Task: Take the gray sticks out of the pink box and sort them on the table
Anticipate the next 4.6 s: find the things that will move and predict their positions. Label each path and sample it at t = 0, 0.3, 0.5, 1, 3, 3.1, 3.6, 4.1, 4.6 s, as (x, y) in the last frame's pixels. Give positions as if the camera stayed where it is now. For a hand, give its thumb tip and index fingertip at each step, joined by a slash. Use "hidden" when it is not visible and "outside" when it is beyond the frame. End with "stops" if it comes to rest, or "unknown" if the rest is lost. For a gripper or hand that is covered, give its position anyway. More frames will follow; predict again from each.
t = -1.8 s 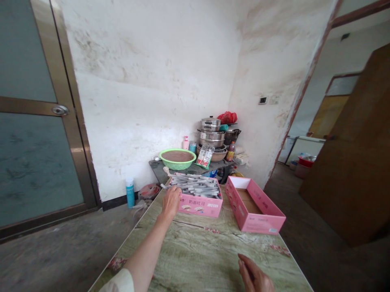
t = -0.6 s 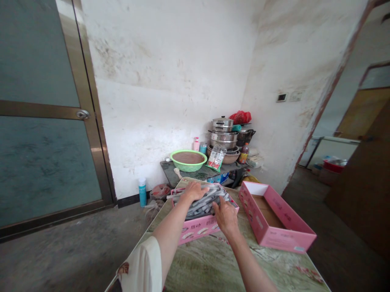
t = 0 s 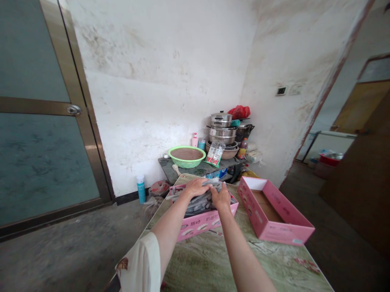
bunch of gray sticks: (206, 193) (208, 191) (211, 189) (218, 189) (200, 268) (201, 269) (199, 270) (191, 273) (184, 276)
left hand: (211, 186)/(209, 181) (213, 184)/(212, 179) (215, 183)/(216, 178) (224, 188)/(227, 178) (207, 265)/(208, 241) (208, 263)/(208, 243) (214, 261)/(216, 241) (196, 262)/(204, 243) (217, 289)/(215, 246)
right hand: (214, 187)/(223, 183) (215, 188)/(224, 182) (218, 186)/(226, 182) (229, 189)/(236, 186) (225, 282)/(226, 259) (226, 285)/(227, 262) (226, 281)/(228, 262) unknown

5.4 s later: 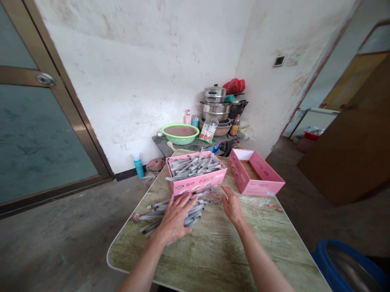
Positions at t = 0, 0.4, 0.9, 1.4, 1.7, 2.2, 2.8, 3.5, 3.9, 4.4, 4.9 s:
empty pink box: (255, 173) (255, 173) (255, 173) (255, 171) (258, 178) (273, 215) stops
gray pen-like stick: hidden hidden (211, 195) (245, 175) (252, 181) (255, 226) (215, 224) (215, 228) (218, 229) (219, 233) (222, 238)
left hand: (191, 228)/(198, 198) (193, 232)/(197, 197) (194, 230)/(198, 197) (195, 229)/(199, 196) (197, 226)/(201, 195) (219, 225)/(221, 209) (205, 211)/(210, 212) (203, 212)/(206, 214) (205, 215)/(207, 212) (202, 212)/(204, 215) (229, 240)/(234, 230)
right hand: (224, 194)/(220, 187) (215, 190)/(211, 189) (222, 197)/(218, 197) (255, 186)/(252, 182) (264, 190)/(260, 188) (274, 246)/(269, 242) (228, 237)/(224, 246) (230, 243)/(225, 242) (236, 246)/(230, 246) (241, 255)/(235, 248) (243, 236)/(239, 244)

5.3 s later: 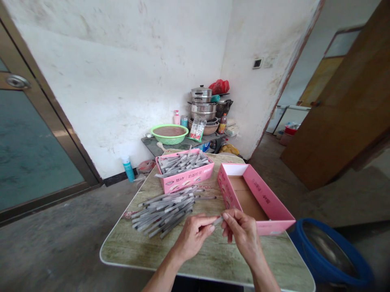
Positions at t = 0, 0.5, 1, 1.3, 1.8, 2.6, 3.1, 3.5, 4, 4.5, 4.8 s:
gray pen-like stick: (212, 224) (216, 225) (216, 225) (216, 226) (217, 227) (218, 229) (217, 228) (205, 222) (205, 222) (208, 222) (209, 224)
left hand: (216, 226)/(223, 220) (218, 226)/(225, 221) (217, 227)/(224, 223) (217, 227)/(224, 225) (217, 229)/(224, 229) (218, 232)/(225, 232) (215, 230)/(222, 228) (205, 224)/(213, 218) (207, 224)/(213, 217) (209, 225)/(216, 217) (209, 227)/(216, 218)
right hand: (225, 214)/(223, 220) (227, 216)/(226, 219) (228, 216)/(227, 222) (227, 218)/(226, 224) (229, 218)/(228, 226) (230, 222)/(230, 230) (231, 221)/(228, 225) (227, 228)/(224, 226) (244, 243)/(238, 236) (233, 234)/(230, 238) (225, 223)/(223, 221)

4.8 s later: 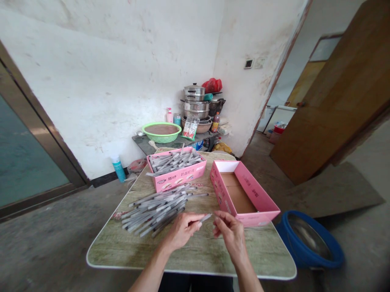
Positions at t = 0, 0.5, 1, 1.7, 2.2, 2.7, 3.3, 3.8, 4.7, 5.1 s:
gray pen-like stick: (200, 221) (199, 221) (194, 220) (190, 228) (195, 226) (194, 226) (195, 225) (196, 225) stops
thin dark pen refill: hidden (212, 215) (217, 213) (218, 217) (214, 216) (206, 214) stops
left hand: (200, 223)/(208, 214) (199, 224)/(207, 216) (193, 223)/(200, 216) (197, 219)/(199, 207) (200, 219)/(199, 205) stops
right hand: (216, 218)/(215, 216) (217, 214)/(215, 216) (237, 207)/(235, 213) (221, 236)/(216, 232) (218, 239)/(215, 246) (213, 239)/(209, 244) (213, 230)/(209, 236) (212, 225)/(208, 221) (208, 219)/(209, 218) (210, 220)/(211, 218)

